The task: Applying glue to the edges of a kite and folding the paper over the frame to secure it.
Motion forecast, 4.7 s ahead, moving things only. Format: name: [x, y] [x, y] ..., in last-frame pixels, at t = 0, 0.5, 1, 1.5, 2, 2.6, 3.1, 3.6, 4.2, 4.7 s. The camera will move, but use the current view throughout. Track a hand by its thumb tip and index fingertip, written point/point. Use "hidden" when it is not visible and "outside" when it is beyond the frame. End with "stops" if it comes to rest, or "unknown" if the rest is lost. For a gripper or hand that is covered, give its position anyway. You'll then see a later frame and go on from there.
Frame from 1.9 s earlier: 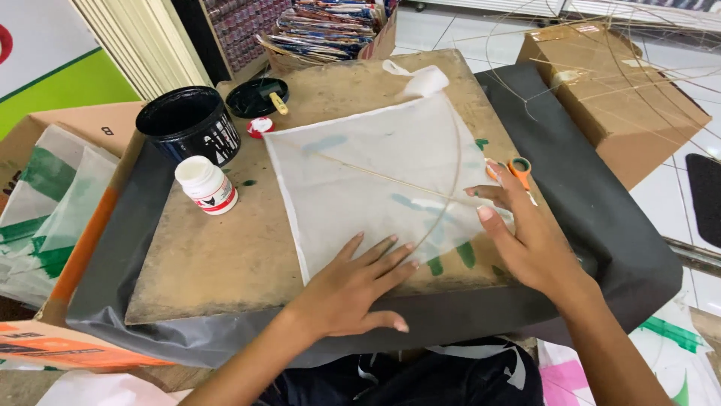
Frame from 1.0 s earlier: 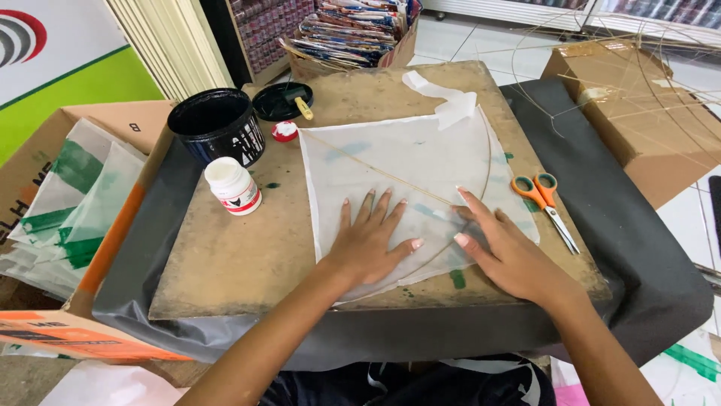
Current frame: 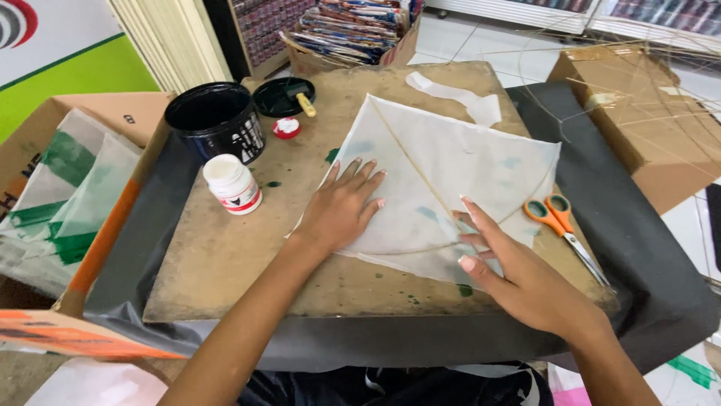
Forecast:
white paper kite with bamboo frame: [437, 186] [432, 188] [433, 183] [413, 181] [404, 175] stops
left hand: [380, 202]/[382, 174] [386, 241]/[380, 203] [331, 221]/[343, 202] [283, 230]/[294, 199] [279, 212]/[287, 189] [265, 212]/[281, 188] [269, 213]/[283, 193] [275, 212]/[286, 194] stops
right hand: [463, 260]/[463, 198] [428, 256]/[417, 210] [409, 263]/[389, 225] [324, 267]/[304, 226] [306, 243]/[294, 218] [305, 251]/[294, 222] [307, 257]/[293, 228] [307, 261]/[302, 237] [306, 272]/[299, 227] [315, 278]/[305, 230]

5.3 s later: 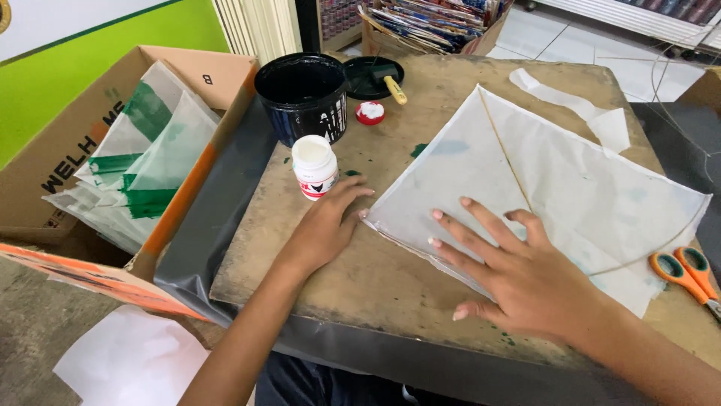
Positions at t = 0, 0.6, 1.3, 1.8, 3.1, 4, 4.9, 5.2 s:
white paper kite with bamboo frame: [535, 205] [536, 210] [537, 211] [538, 209] [540, 210] [557, 216] stops
left hand: [363, 211]/[374, 193] [363, 212]/[375, 194] [362, 213]/[375, 196] [362, 201]/[375, 186] [371, 215]/[377, 185] [400, 249]/[410, 236] [413, 258]/[416, 251] [410, 253]/[415, 249]
right hand: [449, 314]/[434, 243] [411, 300]/[395, 237] [479, 310]/[447, 278] [446, 303]/[429, 254] [478, 328]/[456, 276] [478, 300]/[465, 254] [481, 302]/[465, 270] [465, 281]/[443, 251]

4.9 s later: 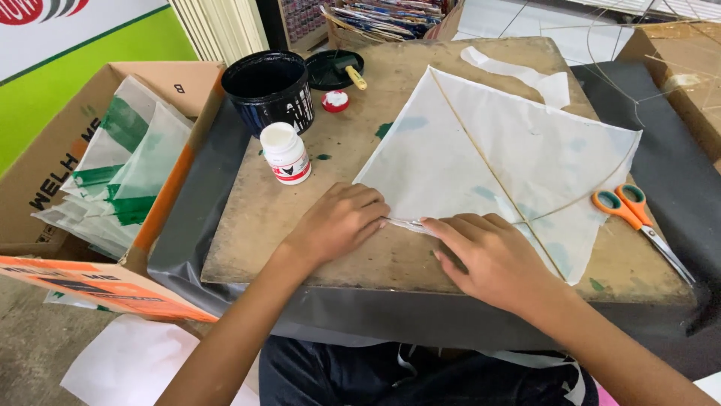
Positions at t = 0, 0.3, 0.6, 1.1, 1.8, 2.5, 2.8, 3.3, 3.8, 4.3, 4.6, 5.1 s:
left hand: [382, 223]/[384, 217] [378, 218]/[383, 215] [372, 223]/[375, 216] [384, 217]/[386, 216] [381, 212]/[385, 212] [381, 212]/[385, 210] [375, 210]/[385, 204] [361, 209]/[364, 210] [360, 206]/[367, 198] [353, 206]/[356, 207] [353, 204]/[354, 191] [354, 204]/[359, 185]
right hand: [443, 251]/[425, 224] [429, 236]/[406, 212] [427, 225]/[403, 202] [423, 230]/[407, 209] [427, 225]/[417, 196] [440, 228]/[438, 187] [442, 218]/[436, 187] [393, 225]/[386, 191] [398, 219]/[389, 189] [376, 217]/[372, 182] [366, 210]/[369, 172] [370, 206]/[372, 167]

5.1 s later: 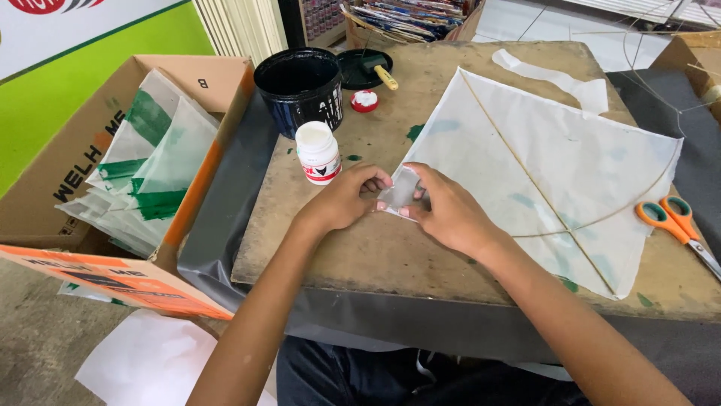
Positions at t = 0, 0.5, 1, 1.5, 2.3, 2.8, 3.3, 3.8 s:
left hand: [386, 207]/[390, 188] [393, 207]/[395, 178] [381, 198]/[389, 165] [391, 196]/[389, 160] [414, 215]/[397, 158] [422, 212]/[399, 157] [414, 212]/[402, 156] [425, 206]/[403, 156]
right hand: [404, 210]/[407, 170] [401, 208]/[406, 169] [393, 208]/[401, 166] [410, 205]/[406, 168] [422, 217]/[422, 180] [440, 213]/[434, 179] [444, 223]/[436, 189] [469, 217]/[456, 192]

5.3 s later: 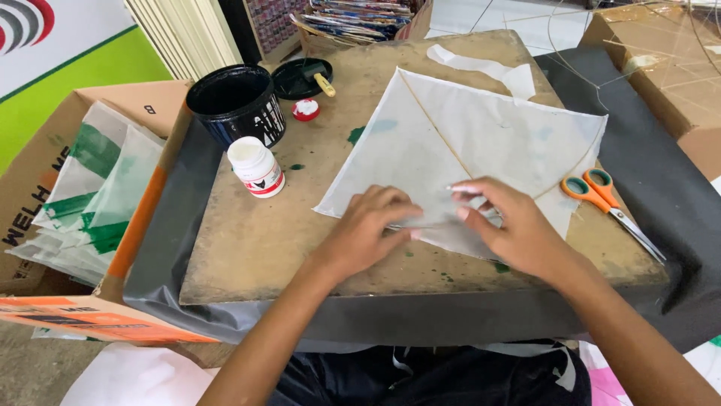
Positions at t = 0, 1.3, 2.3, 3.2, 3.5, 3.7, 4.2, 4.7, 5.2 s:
left hand: [411, 234]/[424, 216] [433, 244]/[429, 244] [432, 249]/[432, 242] [433, 256]/[434, 246] [432, 248]/[434, 242] [432, 247]/[435, 240] [424, 230]/[434, 220] [414, 233]/[425, 228] [414, 230]/[428, 220]
right hand: [459, 212]/[448, 188] [481, 254]/[464, 226] [484, 255]/[477, 231] [473, 262]/[475, 236] [484, 257]/[470, 220] [491, 257]/[473, 217] [489, 239]/[473, 202] [478, 251]/[461, 218] [487, 248]/[469, 219]

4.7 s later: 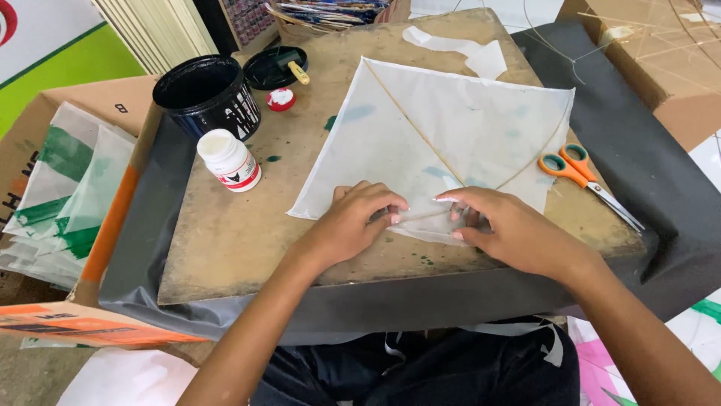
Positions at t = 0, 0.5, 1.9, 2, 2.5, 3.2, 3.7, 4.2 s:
white paper kite with bamboo frame: [433, 144] [430, 145] [447, 151] stops
white glue jar with red label: [230, 160] [230, 160] [230, 160] [230, 160] [230, 160] [228, 161] [243, 175] [251, 180]
left hand: [394, 220]/[405, 213] [393, 216]/[407, 206] [329, 179]/[337, 162] [309, 174]/[314, 158] [212, 173]/[210, 160] [201, 158]/[185, 132] [250, 192]/[227, 147] [256, 199]/[240, 155]
right hand: [458, 234]/[440, 201] [466, 230]/[447, 201] [399, 196]/[382, 175] [375, 192]/[359, 170] [246, 174]/[231, 154] [208, 155]/[222, 153] [251, 204]/[244, 176] [286, 207]/[265, 188]

